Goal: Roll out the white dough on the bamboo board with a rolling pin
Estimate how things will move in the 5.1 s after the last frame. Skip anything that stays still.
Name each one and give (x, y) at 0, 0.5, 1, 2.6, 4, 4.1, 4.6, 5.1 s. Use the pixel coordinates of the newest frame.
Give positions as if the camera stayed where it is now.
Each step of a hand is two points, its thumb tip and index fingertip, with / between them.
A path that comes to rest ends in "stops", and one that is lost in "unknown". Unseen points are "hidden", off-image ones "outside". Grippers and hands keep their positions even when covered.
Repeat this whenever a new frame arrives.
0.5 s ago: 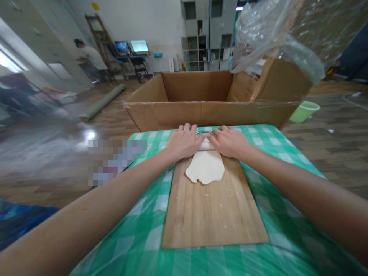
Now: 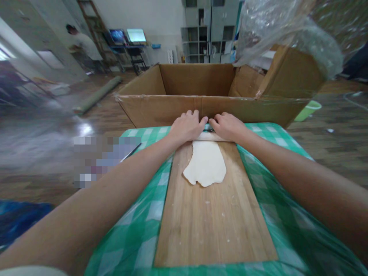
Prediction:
wooden rolling pin: (207, 136) (207, 135) (208, 144) (210, 140) (204, 144) (205, 148) (199, 163) (197, 146)
right hand: (213, 125)/(213, 124) (211, 122)/(210, 119) (210, 140)/(208, 135) (213, 130)/(213, 123) (208, 143)/(213, 138) (207, 150)/(212, 140) (210, 178)/(209, 151) (204, 148)/(203, 135)

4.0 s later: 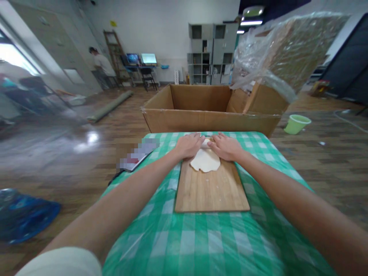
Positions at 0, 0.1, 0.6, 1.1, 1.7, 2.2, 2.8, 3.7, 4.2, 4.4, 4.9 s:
wooden rolling pin: (205, 145) (206, 148) (201, 156) (200, 147) (201, 146) (203, 156) (209, 146) (205, 157) (203, 164) (203, 163) (202, 151)
left hand: (203, 140)/(202, 138) (202, 143)/(201, 140) (193, 158)/(194, 153) (193, 145)/(194, 142) (195, 144)/(195, 139) (201, 161)/(193, 149) (207, 137)/(202, 134) (201, 166)/(198, 153) (203, 171)/(193, 161) (203, 165)/(195, 153) (197, 145)/(196, 140)
right hand: (208, 144)/(212, 142) (207, 148)/(211, 143) (209, 165)/(209, 149) (205, 146)/(205, 139) (205, 146)/(207, 139) (207, 167)/(213, 152) (215, 140)/(213, 135) (209, 167)/(215, 152) (211, 184)/(214, 158) (211, 181)/(213, 155) (207, 146)/(207, 138)

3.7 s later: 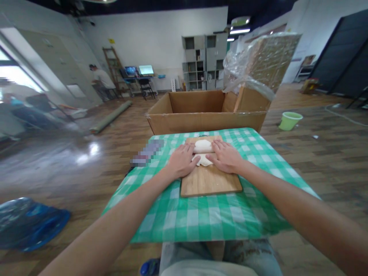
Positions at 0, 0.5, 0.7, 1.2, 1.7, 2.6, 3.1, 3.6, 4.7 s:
wooden rolling pin: (203, 150) (201, 155) (202, 154) (200, 147) (201, 145) (200, 154) (204, 149) (205, 144) (197, 163)
left hand: (200, 156)/(197, 147) (201, 160)/(193, 154) (202, 155)/(195, 147) (196, 142)/(195, 138) (197, 143)/(196, 140) (198, 156)/(192, 145) (198, 140)/(197, 141) (197, 138)/(199, 134) (194, 168)/(189, 154)
right hand: (207, 156)/(211, 145) (208, 168)/(211, 149) (208, 166)/(209, 147) (204, 140)/(204, 135) (204, 141)/(208, 141) (205, 159)/(210, 148) (207, 142)/(208, 138) (209, 132)/(212, 131) (199, 180)/(209, 156)

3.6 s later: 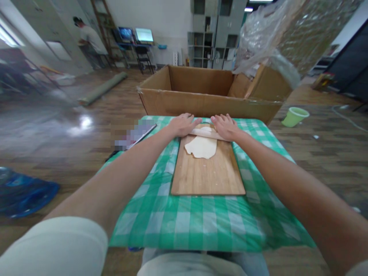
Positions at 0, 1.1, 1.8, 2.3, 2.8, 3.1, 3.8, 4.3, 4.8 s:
wooden rolling pin: (205, 133) (195, 155) (198, 140) (204, 136) (198, 140) (196, 147) (190, 146) (192, 138) (191, 135)
left hand: (197, 125)/(199, 120) (190, 161)/(186, 143) (197, 129)/(199, 124) (201, 125)/(204, 121) (196, 131)/(197, 130) (188, 150)/(187, 137) (189, 150)/(181, 136) (188, 131)/(183, 126) (184, 132)/(185, 127)
right hand: (212, 120)/(214, 119) (195, 177)/(209, 149) (205, 138)/(209, 131) (213, 131)/(210, 127) (206, 141)/(213, 136) (201, 158)/(209, 139) (196, 138)/(199, 131) (191, 125)/(195, 122) (189, 119)/(192, 119)

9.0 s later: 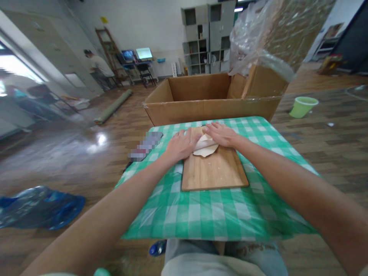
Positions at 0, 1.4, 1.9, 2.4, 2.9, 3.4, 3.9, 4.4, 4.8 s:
wooden rolling pin: (202, 143) (208, 154) (206, 163) (202, 170) (231, 167) (272, 121) (220, 114) (220, 131) (220, 133)
flat white dough: (206, 145) (206, 145) (206, 145) (207, 145) (210, 147) (214, 150) (212, 150) (215, 153) (215, 152)
left hand: (199, 139)/(198, 132) (212, 165)/(201, 145) (217, 190)/(205, 161) (194, 143)/(190, 142) unknown
right hand: (204, 129)/(206, 126) (214, 162)/(217, 142) (220, 180)/(220, 155) (220, 173)/(222, 173) (254, 174)/(252, 172) (279, 141)/(279, 140) (231, 130)/(233, 130) (229, 143)/(230, 140) (229, 144)/(230, 141)

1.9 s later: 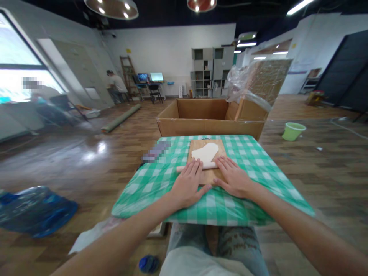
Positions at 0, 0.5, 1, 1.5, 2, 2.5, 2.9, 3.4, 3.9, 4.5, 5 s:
wooden rolling pin: (204, 166) (200, 173) (223, 172) (251, 138) (216, 131) (216, 144) (216, 145) (215, 147) (210, 158) (204, 155) (201, 151)
flat white dough: (206, 153) (206, 154) (208, 155) (211, 157) (209, 159) (212, 162) (212, 160) (206, 169) (204, 164) stops
left hand: (211, 187)/(203, 165) (196, 151)/(192, 151) unknown
right hand: (214, 180)/(215, 161) (215, 175)/(216, 175) (240, 177)/(239, 176) (255, 151)/(256, 151) (223, 143)/(225, 143) (223, 153)/(224, 151) (222, 154)/(224, 152) (222, 156)/(223, 154) (221, 159)/(226, 162) (210, 145)/(216, 149) (202, 141)/(205, 136)

